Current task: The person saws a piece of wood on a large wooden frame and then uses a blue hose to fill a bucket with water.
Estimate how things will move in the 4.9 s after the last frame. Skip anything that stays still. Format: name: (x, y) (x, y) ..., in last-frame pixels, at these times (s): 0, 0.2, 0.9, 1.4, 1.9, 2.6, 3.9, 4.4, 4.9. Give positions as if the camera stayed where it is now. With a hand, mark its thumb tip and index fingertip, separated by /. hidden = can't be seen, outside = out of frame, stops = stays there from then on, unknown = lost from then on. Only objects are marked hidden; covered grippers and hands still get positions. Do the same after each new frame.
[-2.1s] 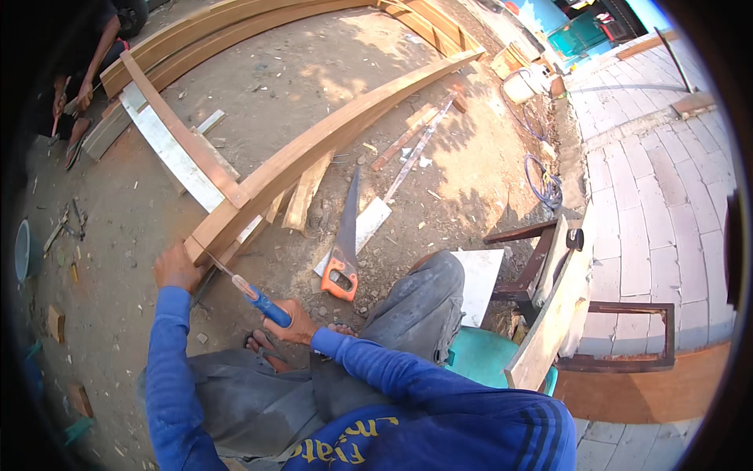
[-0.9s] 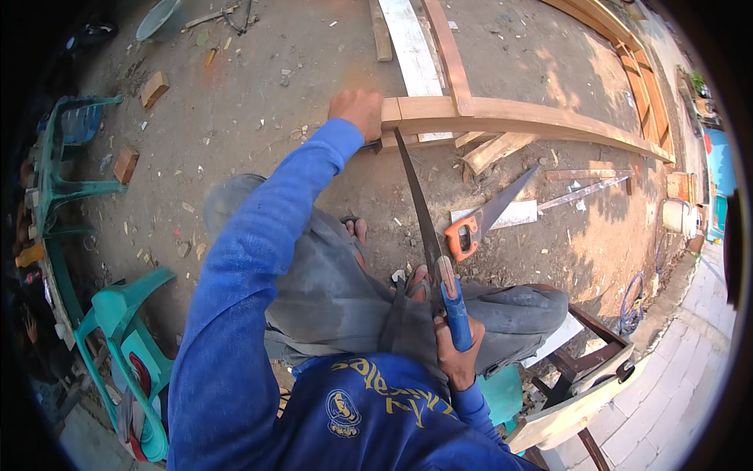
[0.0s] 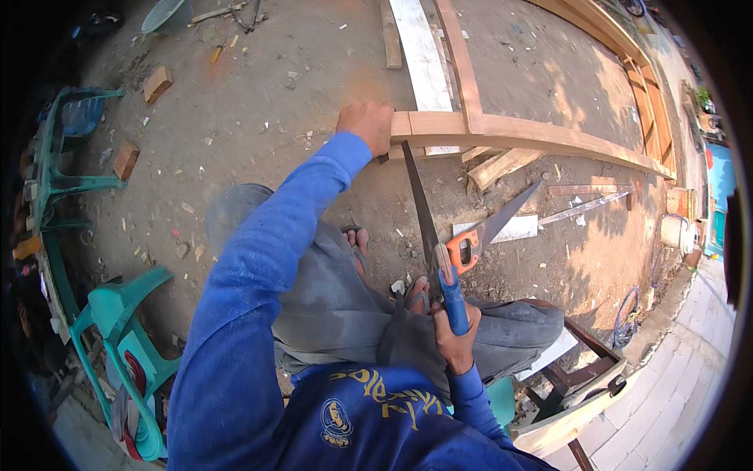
hand saw with blue handle: (439, 247) (415, 173) (426, 179) (422, 177) (417, 165) (420, 195) (414, 194) (419, 162) (420, 180)
right hand: (435, 305)/(434, 308) (408, 224)/(410, 231) (429, 241)/(430, 254) (419, 239)/(420, 247) (413, 221)/(413, 230) (419, 254)/(418, 264) (407, 252)/(408, 246) (421, 218)/(420, 228) (415, 244)/(418, 251)

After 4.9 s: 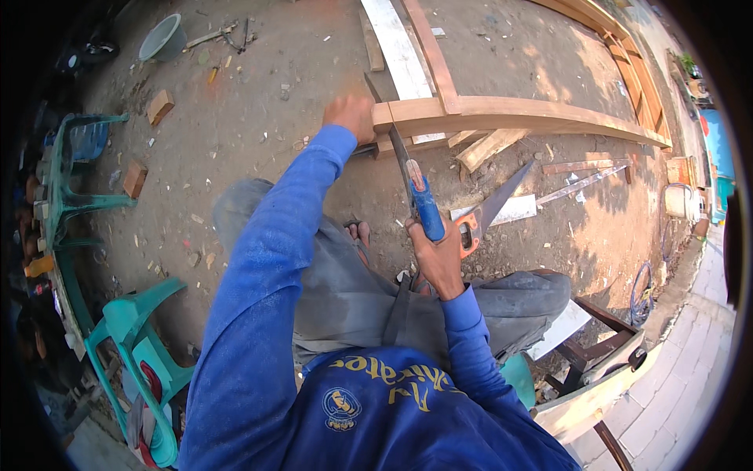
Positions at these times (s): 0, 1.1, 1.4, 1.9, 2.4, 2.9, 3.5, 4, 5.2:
hand saw with blue handle: (409, 166) (435, 250) (405, 166) (416, 162) (420, 184) (432, 248) (401, 168) (396, 154) (411, 165)
left hand: (367, 136)/(365, 116) (375, 138)/(368, 119) (373, 140)/(368, 119) (378, 131)/(374, 111) (388, 139)/(383, 117) (369, 136)/(366, 119) (376, 141)/(367, 115) (371, 139)/(364, 119) (371, 135)/(367, 116)
right hand: (411, 227)/(415, 234) (437, 303)/(435, 301) (406, 215)/(410, 222) (415, 219)/(421, 220) (419, 225)/(420, 226) (437, 306)/(436, 306) (398, 210)/(401, 208) (401, 208)/(406, 210) (416, 231)/(417, 235)

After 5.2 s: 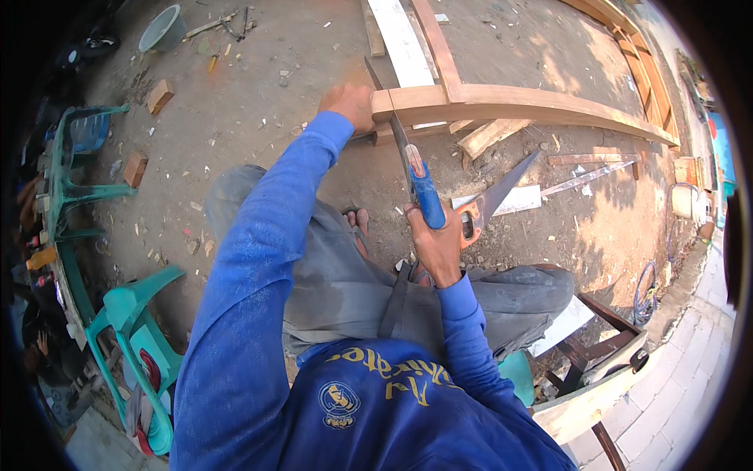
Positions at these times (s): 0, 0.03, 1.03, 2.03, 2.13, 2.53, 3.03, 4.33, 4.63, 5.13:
hand saw with blue handle: (408, 151) (411, 164) (448, 256) (436, 214) (408, 145) (398, 155) (403, 163) (425, 164) (408, 152) (418, 169)
left hand: (368, 121)/(364, 102) (368, 121)/(364, 101) (377, 123)/(373, 102) (376, 128)/(370, 108) (373, 127)/(370, 106) (386, 93)/(367, 93) (381, 79)/(360, 89) (391, 82)/(373, 95) (381, 78)/(366, 93) (384, 79)/(371, 94)
right hand: (413, 218)/(415, 223) (416, 233)/(417, 237) (449, 301)/(446, 298) (435, 259)/(433, 263) (418, 212)/(418, 220) (395, 203)/(400, 199) (401, 203)/(401, 200) (427, 214)/(424, 229) (408, 195)/(408, 204) (432, 223)/(430, 237)

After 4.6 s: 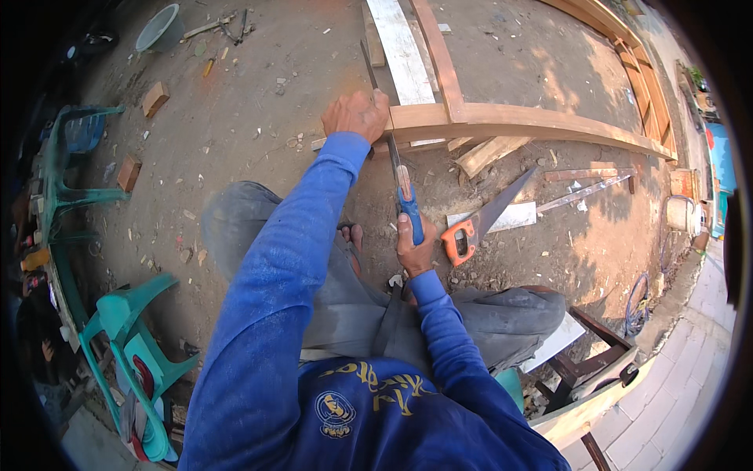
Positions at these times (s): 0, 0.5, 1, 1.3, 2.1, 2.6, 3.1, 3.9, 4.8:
hand saw with blue handle: (400, 171) (410, 189) (410, 194) (414, 192) (406, 199) (394, 170) (391, 159) (407, 190) (414, 194)
right hand: (400, 215)/(400, 224) (423, 243)/(422, 256) (421, 252)/(417, 260) (425, 253)/(420, 263) (418, 248)/(419, 263) (396, 223)/(397, 225) (395, 212)/(397, 222) (415, 243)/(413, 255) (420, 248)/(422, 263)

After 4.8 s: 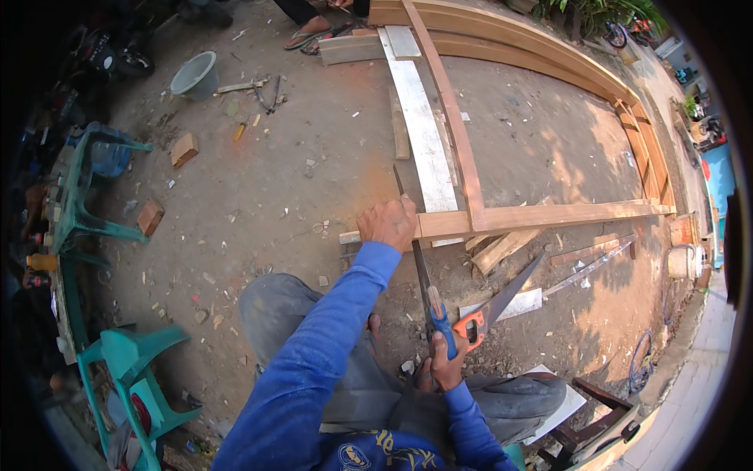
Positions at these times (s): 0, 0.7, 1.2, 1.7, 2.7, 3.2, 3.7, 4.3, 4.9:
hand saw with blue handle: (431, 291) (447, 360) (420, 288) (434, 323) (406, 270) (423, 312) (406, 267) (433, 269) (452, 258)
left hand: (402, 197)/(391, 213) (398, 193)/(387, 206) (405, 189)/(393, 200) (396, 192)/(384, 205) (389, 191)/(367, 206) (388, 187)/(368, 200) (389, 190)/(370, 203) (385, 198)/(364, 208) (382, 435)/(336, 354)
right hand: (434, 340)/(435, 353) (450, 401)/(443, 401) (415, 325)/(417, 331) (438, 358)/(436, 372) (410, 324)/(409, 325) (421, 367)/(420, 360) (405, 314)/(409, 309) (423, 360)/(448, 323) (593, 451)/(595, 440)

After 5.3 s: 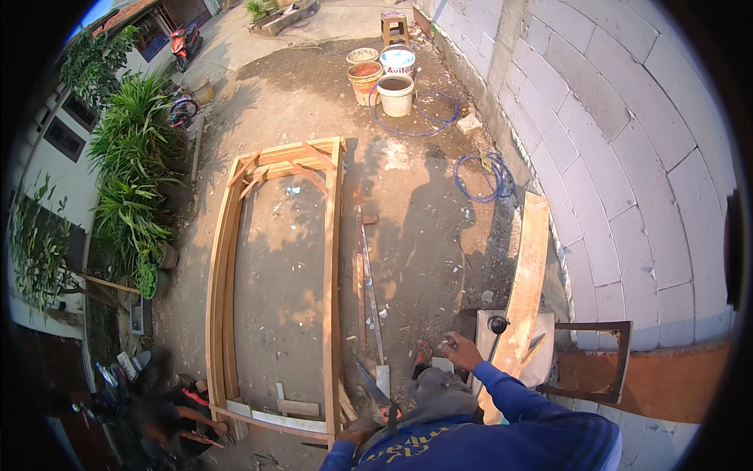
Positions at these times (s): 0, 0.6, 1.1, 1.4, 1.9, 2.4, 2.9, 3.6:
blue water hose: (406, 134) (406, 134) (406, 134) (365, 122) (393, 102) (400, 55) (382, 84) (395, 93)
left hand: (368, 431)/(356, 433) (337, 310)/(335, 322) (325, 163)/(321, 178) (340, 148)/(335, 164) (342, 107)/(339, 119) (349, 93)/(349, 103) (380, 75)/(380, 81) (371, 71)/(375, 77)
right hand: (439, 349)/(447, 336) (450, 219)/(454, 227) (374, 113)/(378, 118) (361, 100)/(368, 107) (381, 79)/(380, 84) (382, 38)/(387, 44) (363, 59)/(365, 64) (401, 78)/(402, 78)

